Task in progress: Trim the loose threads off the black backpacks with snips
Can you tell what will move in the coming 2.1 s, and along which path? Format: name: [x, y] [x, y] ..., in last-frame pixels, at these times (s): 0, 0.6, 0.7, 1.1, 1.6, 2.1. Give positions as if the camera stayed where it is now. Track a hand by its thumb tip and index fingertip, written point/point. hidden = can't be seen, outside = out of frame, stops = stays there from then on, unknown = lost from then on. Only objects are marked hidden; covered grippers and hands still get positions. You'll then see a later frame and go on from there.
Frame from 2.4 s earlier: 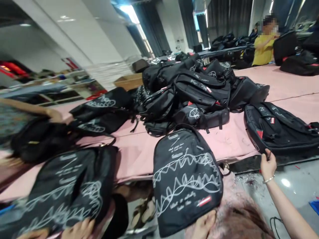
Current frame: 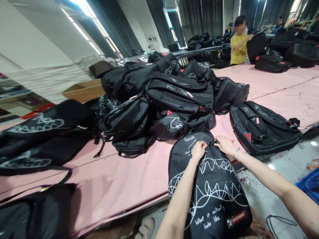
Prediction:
red-handled thread snips: [217, 142] [215, 142] [216, 142] [229, 163] [241, 192] [215, 187]
left hand: [207, 144]/[205, 141] [205, 144]/[207, 144] [204, 142]/[206, 145] [212, 158]/[212, 159] [213, 168]/[214, 167] [215, 180]/[220, 175]
right hand: [215, 144]/[215, 141] [213, 144]/[213, 143] [214, 144]/[214, 143] [227, 168]/[225, 161] [239, 188]/[237, 194] [217, 191]/[209, 180]

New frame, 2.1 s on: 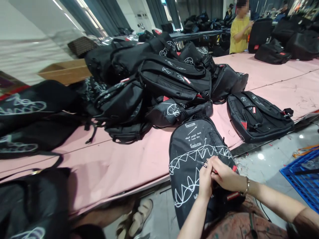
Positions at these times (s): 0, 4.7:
red-handled thread snips: [210, 168] [157, 167]
left hand: [211, 162]/[215, 158] [166, 160]/[163, 163]

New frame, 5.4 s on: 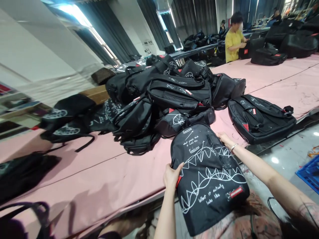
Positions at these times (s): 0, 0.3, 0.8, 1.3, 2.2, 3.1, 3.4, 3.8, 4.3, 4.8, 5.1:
red-handled thread snips: [174, 178] [186, 182] [247, 170] [265, 189] [266, 190] [270, 195] [268, 195] [260, 189] [275, 200] [265, 211] [259, 218]
left hand: [182, 164]/[173, 165] [184, 165]/[184, 161] [219, 165]/[222, 158] [248, 175]/[250, 165] [246, 181]/[247, 183] [244, 176]/[245, 179] [246, 176]/[246, 179] [247, 177]/[247, 180] [232, 184]/[229, 170] [234, 195]/[238, 195] [234, 197]/[239, 196]
right hand: [214, 134]/[214, 135] [227, 137]/[225, 139] [249, 166]/[244, 163] [257, 182]/[253, 183] [264, 190]/[259, 185] [262, 188]/[261, 186] [261, 194]/[263, 194] [255, 190]/[257, 190] [270, 189]/[267, 192] unknown

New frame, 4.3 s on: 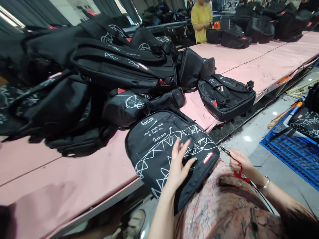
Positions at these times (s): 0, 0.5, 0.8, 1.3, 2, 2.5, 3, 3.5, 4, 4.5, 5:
black backpack with white Success print: [169, 154] [168, 155] [169, 155] [168, 156] [165, 159] [165, 160] [165, 161] [164, 160] [163, 160] [159, 160] [159, 160]
red-handled thread snips: [234, 161] [226, 173] [220, 180] [230, 163] [212, 162] [213, 164] [215, 166] [208, 160] [214, 162] [206, 165] [207, 169]
left hand: [195, 157]/[192, 145] [197, 167]/[201, 166] [197, 169]/[201, 167] [202, 176]/[204, 169] [200, 174]/[195, 163] [199, 167]/[200, 165] [205, 173]/[211, 173] [205, 170]/[208, 169] [204, 171]/[209, 174] [200, 174]/[205, 175] [197, 175]/[204, 177]

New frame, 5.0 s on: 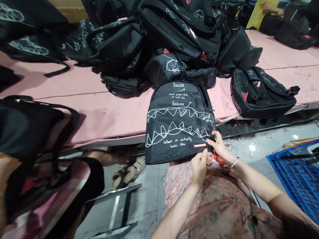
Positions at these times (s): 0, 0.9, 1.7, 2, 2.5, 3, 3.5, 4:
red-handled thread snips: [215, 150] [217, 153] [217, 147] [225, 149] [225, 145] [224, 144] [221, 146] [224, 145]
left hand: [206, 151]/[211, 155] [211, 154]/[213, 160] [207, 153]/[213, 163] [208, 167]/[211, 160] [201, 153]/[207, 160] [203, 154]/[207, 160] stops
right hand: [208, 140]/[211, 135] [207, 141]/[211, 136] [211, 139]/[211, 137] [219, 141]/[218, 139] [217, 145]/[220, 148] [216, 145]/[219, 149] [212, 147]/[214, 149] [216, 146]/[219, 149]

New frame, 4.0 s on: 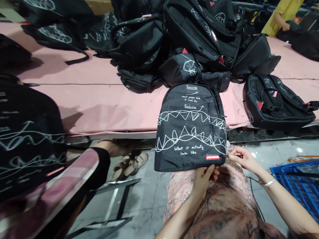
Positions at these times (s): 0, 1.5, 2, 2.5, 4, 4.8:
black backpack with white Success print: [191, 127] [180, 140] [185, 140] [191, 139] [192, 129] [193, 129]
red-handled thread snips: [237, 156] hidden hidden [233, 163] [231, 160] [224, 158]
left hand: [216, 165]/[218, 170] [204, 176]/[203, 168] unknown

